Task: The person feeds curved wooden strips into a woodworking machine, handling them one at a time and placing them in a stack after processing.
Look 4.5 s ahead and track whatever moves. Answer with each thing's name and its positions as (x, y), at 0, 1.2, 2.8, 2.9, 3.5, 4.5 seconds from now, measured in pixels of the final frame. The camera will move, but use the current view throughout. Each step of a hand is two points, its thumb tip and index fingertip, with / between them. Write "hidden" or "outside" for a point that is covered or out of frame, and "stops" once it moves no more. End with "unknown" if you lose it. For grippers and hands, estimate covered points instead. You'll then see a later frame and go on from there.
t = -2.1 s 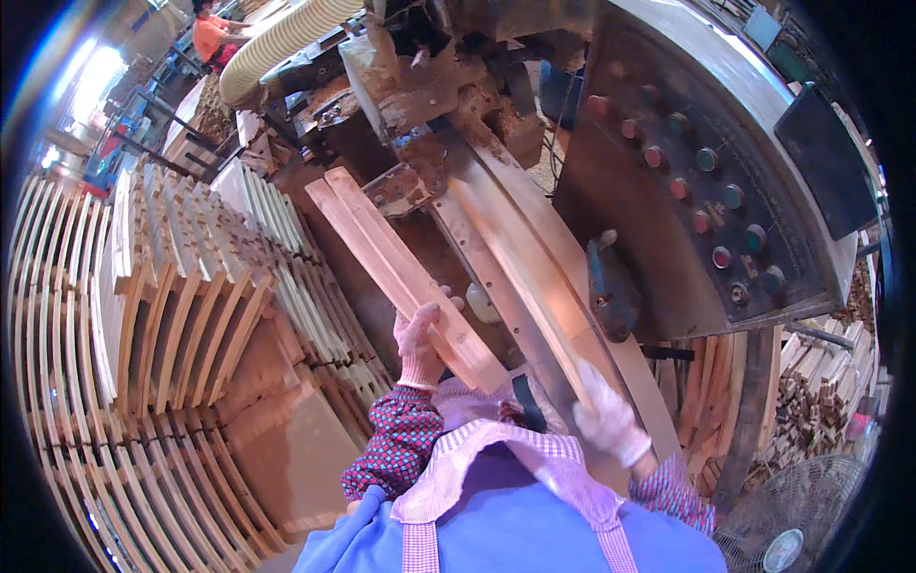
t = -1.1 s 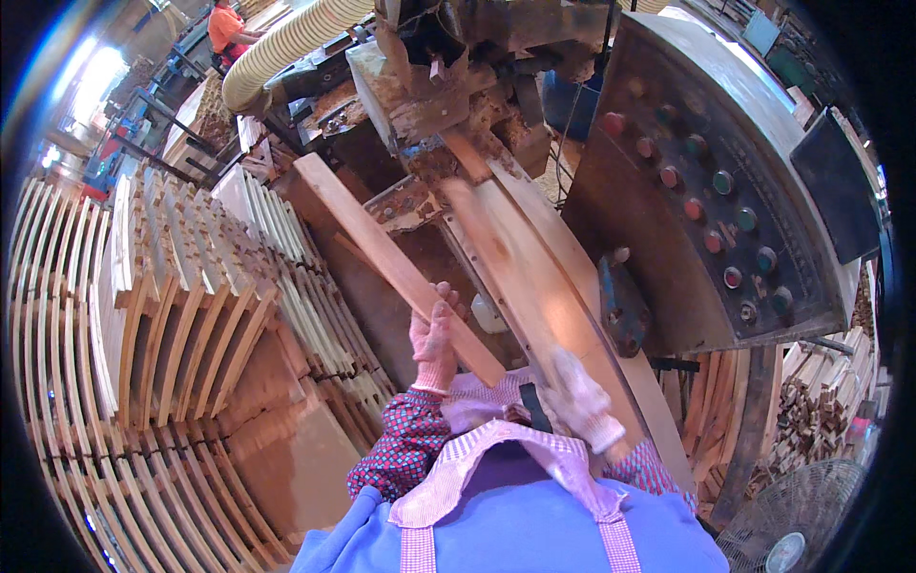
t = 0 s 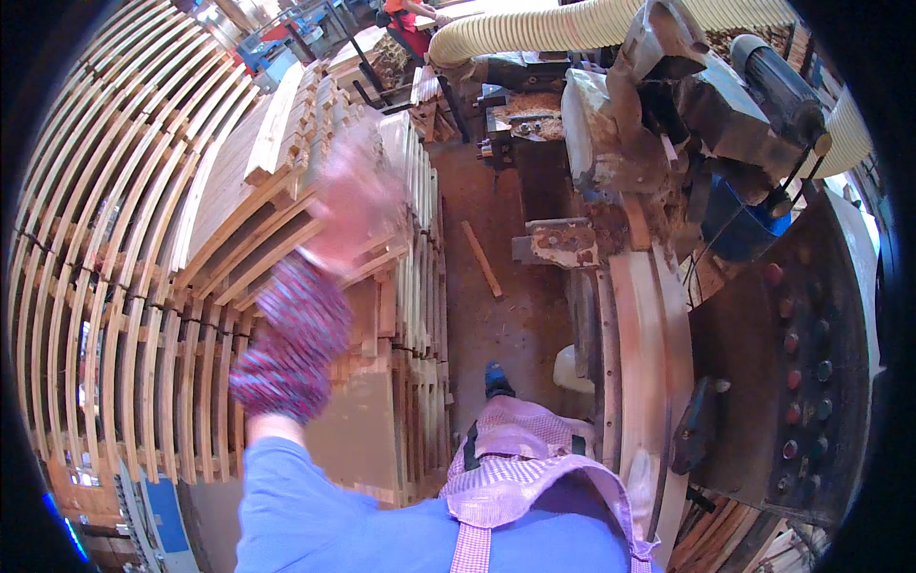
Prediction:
curved wooden strip: hidden (648, 385) (649, 225) (649, 225) hidden hidden
curved wooden strip: hidden (572, 287) (527, 265) (537, 266) (649, 298) hidden
left hand: (405, 159)/(380, 120) (580, 361)/(586, 334) (584, 370)/(579, 346) (589, 378)/(584, 353) (200, 213)/(182, 217) (555, 369)/(563, 349)
right hand: (617, 478)/(642, 452) (609, 479)/(636, 457) (586, 378)/(600, 334) (581, 396)/(599, 349) (649, 391)/(663, 367) (587, 446)/(622, 410)

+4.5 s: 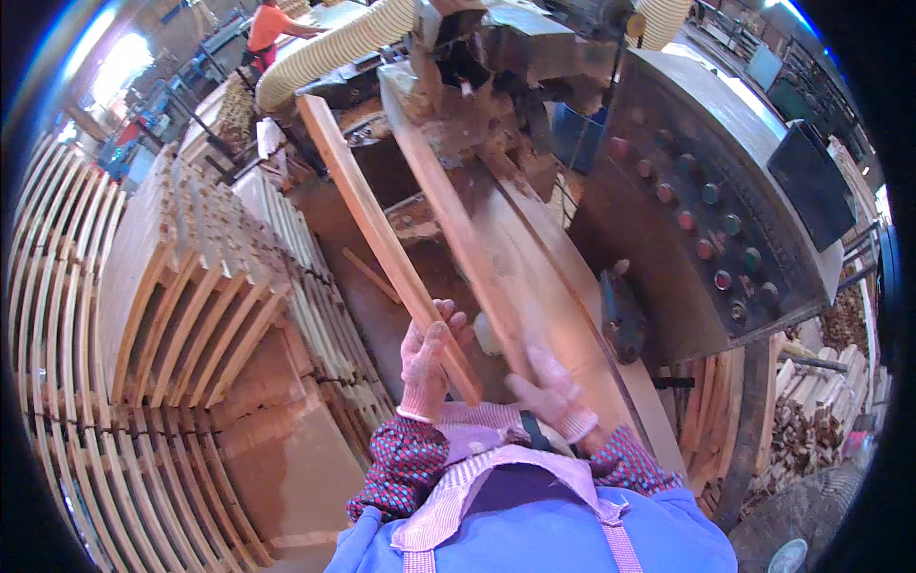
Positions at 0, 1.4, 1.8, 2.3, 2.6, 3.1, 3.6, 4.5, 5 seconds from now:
curved wooden strip: (384, 246) (509, 225) (491, 198) hidden hidden hidden hidden hidden hidden
curved wooden strip: hidden hidden (187, 351) (528, 293) (508, 223) (463, 181) hidden hidden hidden
curved wooden strip: hidden hidden (195, 369) (402, 290) (404, 287) (410, 251) (513, 216) hidden hidden
curved wooden strip: hidden hidden hidden hidden hidden hidden hidden (428, 267) (515, 211)
left hand: (435, 326)/(439, 307) (129, 302)/(142, 299) (219, 337)/(208, 334) (422, 303)/(431, 300) (427, 301)/(432, 302) (405, 289)/(390, 273) (131, 278)/(141, 278) (391, 301)/(400, 298) (401, 290)/(407, 286)
right hand: (514, 386)/(529, 338) (556, 314)/(557, 285) (459, 266)/(455, 236) (561, 416)/(569, 383) (551, 302)/(551, 277) (497, 371)/(496, 322) (554, 297)/(553, 274) (498, 395)/(492, 350) (531, 251)/(526, 232)

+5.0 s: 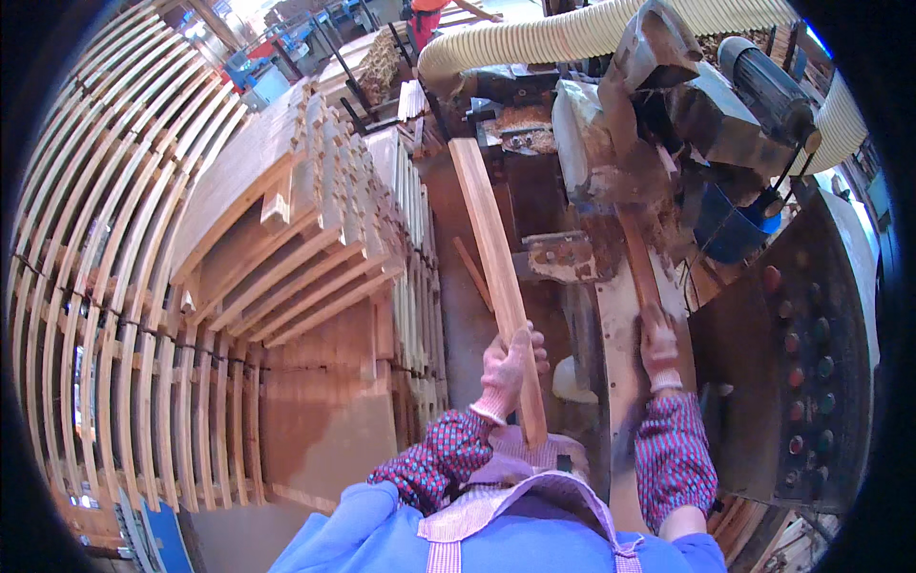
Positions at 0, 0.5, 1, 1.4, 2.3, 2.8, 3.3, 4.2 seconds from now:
curved wooden strip: (502, 286) (631, 360) (643, 457) (645, 382) (630, 248) hidden hidden hidden
curved wooden strip: hidden hidden hidden hidden (458, 302) (632, 372) (643, 264) hidden
curved wooden strip: hidden hidden hidden hidden (444, 304) (522, 322) (510, 313) (643, 274)
left hand: (523, 331)/(527, 325) (408, 286)/(396, 262) (208, 203)/(222, 209) (203, 221)/(212, 218) (486, 343)/(481, 330) (548, 357)/(542, 352) (529, 346)/(526, 337) (245, 206)/(228, 195)
right hand: (645, 327)/(648, 307) (606, 490)/(645, 455) (612, 565)/(649, 536) (621, 486)/(655, 459) (614, 288)/(615, 275) (610, 474)/(633, 446) (638, 298)/(642, 270) (639, 340)/(646, 318)

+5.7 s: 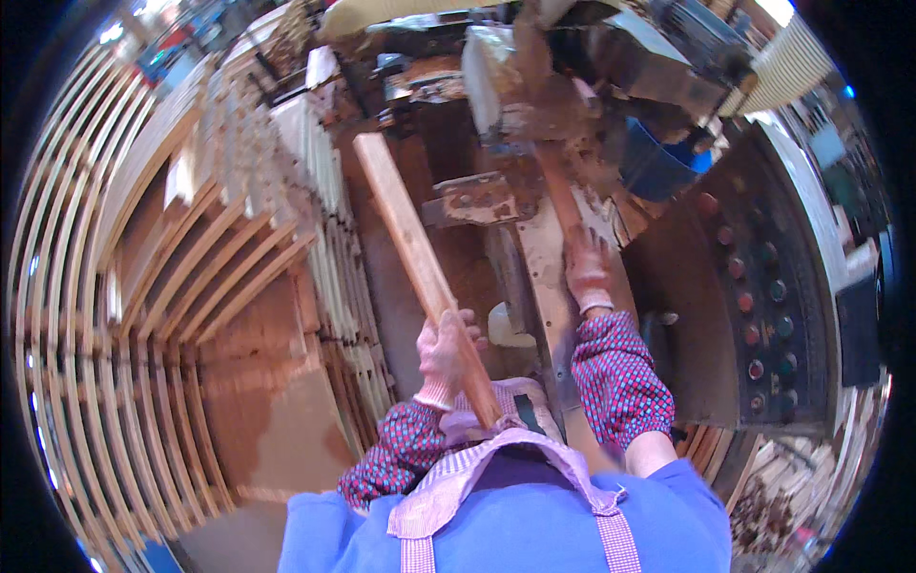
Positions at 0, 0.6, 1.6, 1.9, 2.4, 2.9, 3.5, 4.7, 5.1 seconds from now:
curved wooden strip: (426, 279) (596, 323) hidden hidden hidden hidden hidden hidden hidden
curved wooden strip: hidden hidden (252, 296) (541, 323) (577, 221) (570, 180) hidden hidden hidden
curved wooden strip: hidden hidden (243, 300) (459, 279) (432, 272) (533, 281) (568, 215) hidden hidden
curved wooden strip: hidden hidden hidden hidden hidden hidden hidden (571, 230) (574, 199)
left hand: (451, 309)/(455, 302) (175, 206)/(177, 217) (267, 303)/(274, 276) (489, 334)/(478, 310) (470, 325)/(458, 314) (437, 292)/(410, 254) (154, 167)/(150, 159) (462, 307)/(459, 299) (467, 287)/(465, 278)
right hand: (570, 252)/(577, 227) (585, 418)/(603, 393) (416, 365)/(414, 295) (530, 431)/(556, 389) (582, 279)/(593, 255) (541, 415)/(564, 375) (576, 266)/(580, 243) (582, 307)/(589, 282) (539, 257)/(549, 228)

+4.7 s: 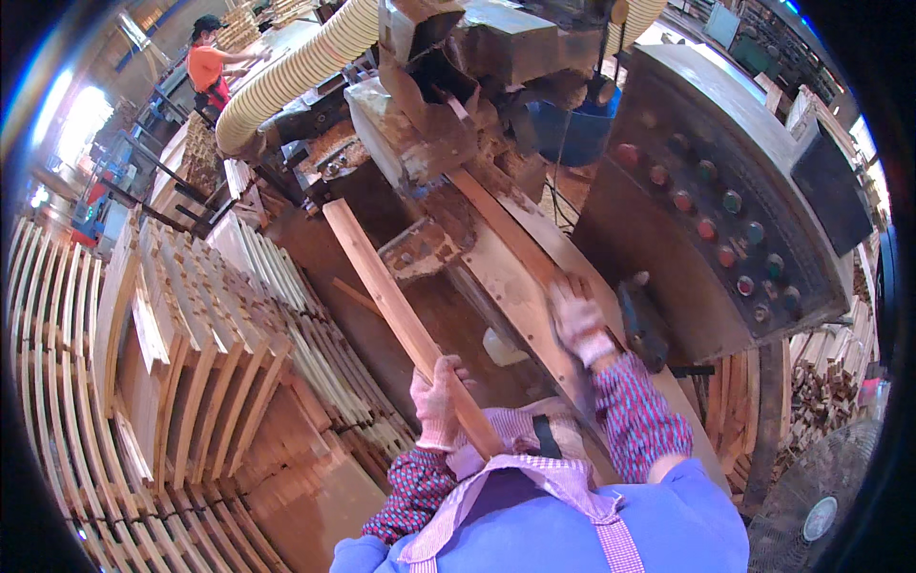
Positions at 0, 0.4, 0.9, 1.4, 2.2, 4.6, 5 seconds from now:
curved wooden strip: (515, 241) (503, 212) hidden hidden hidden hidden hidden
curved wooden strip: (406, 324) (403, 309) (559, 297) (497, 200) hidden hidden hidden
curved wooden strip: hidden hidden hidden hidden hidden (327, 350) (556, 311)
curved wooden strip: hidden hidden hidden hidden hidden (312, 348) (424, 321)
left hand: (443, 360)/(439, 352) (440, 339)/(436, 331) (146, 323)/(145, 329) (121, 306)/(121, 310) (441, 322)/(441, 318) (341, 377)/(363, 340) (457, 348)/(449, 339)
right hand: (558, 305)/(554, 278) (494, 281)/(492, 250) (598, 387)/(601, 355) (516, 230)/(508, 207) (558, 408)/(559, 360) (445, 450)/(415, 381) (600, 406)/(604, 378)

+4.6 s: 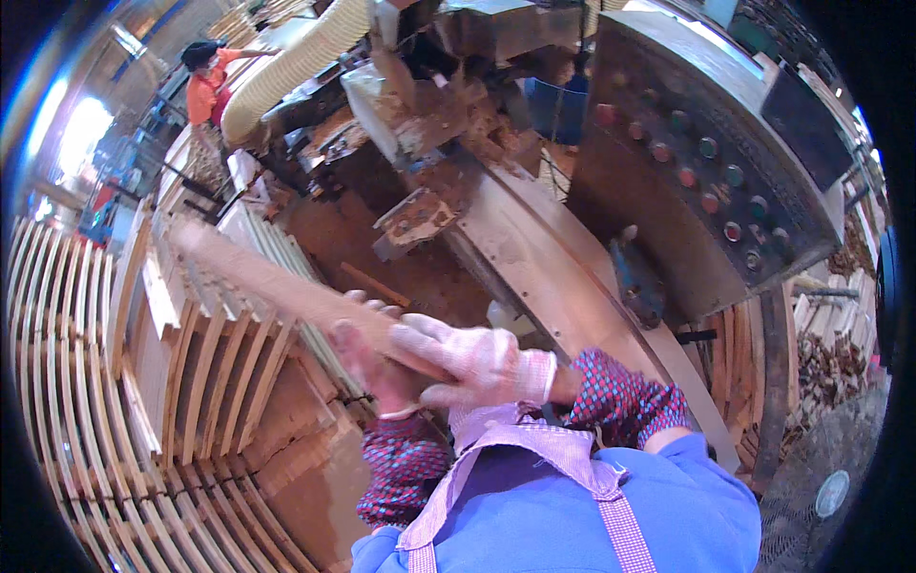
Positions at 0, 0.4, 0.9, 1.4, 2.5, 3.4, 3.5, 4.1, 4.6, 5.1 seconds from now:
curved wooden strip: (318, 297) (542, 269) (480, 184) hidden hidden hidden hidden hidden hidden hidden
curved wooden strip: (308, 305) (416, 285) (388, 247) (544, 257) hidden hidden hidden hidden hidden hidden
curved wooden strip: hidden hidden hidden hidden (389, 255) (425, 199) (425, 199) hidden hidden hidden
curved wooden strip: hidden hidden hidden hidden (329, 267) (352, 229) (412, 237) (501, 193) (418, 188) hidden
curved wooden strip: hidden hidden hidden hidden hidden (122, 354) (122, 354) (130, 348) (211, 305) (552, 280)
left hand: (333, 330)/(355, 298) (448, 308)/(441, 302) (431, 277)/(422, 271) (161, 285)/(130, 292) (439, 355)/(412, 316) (468, 306)/(438, 281) (449, 330)/(411, 291) (139, 354)/(142, 355) (300, 313)/(276, 304) (149, 319)/(138, 332)
right hand: (434, 398)/(402, 329) (596, 366)/(597, 337) (485, 280)/(481, 242) (582, 336)/(584, 302) (507, 373)/(498, 321) (466, 333)/(456, 286) (497, 343)/(497, 295) (548, 249)/(545, 222) (342, 370)/(317, 291) (591, 377)/(595, 340)

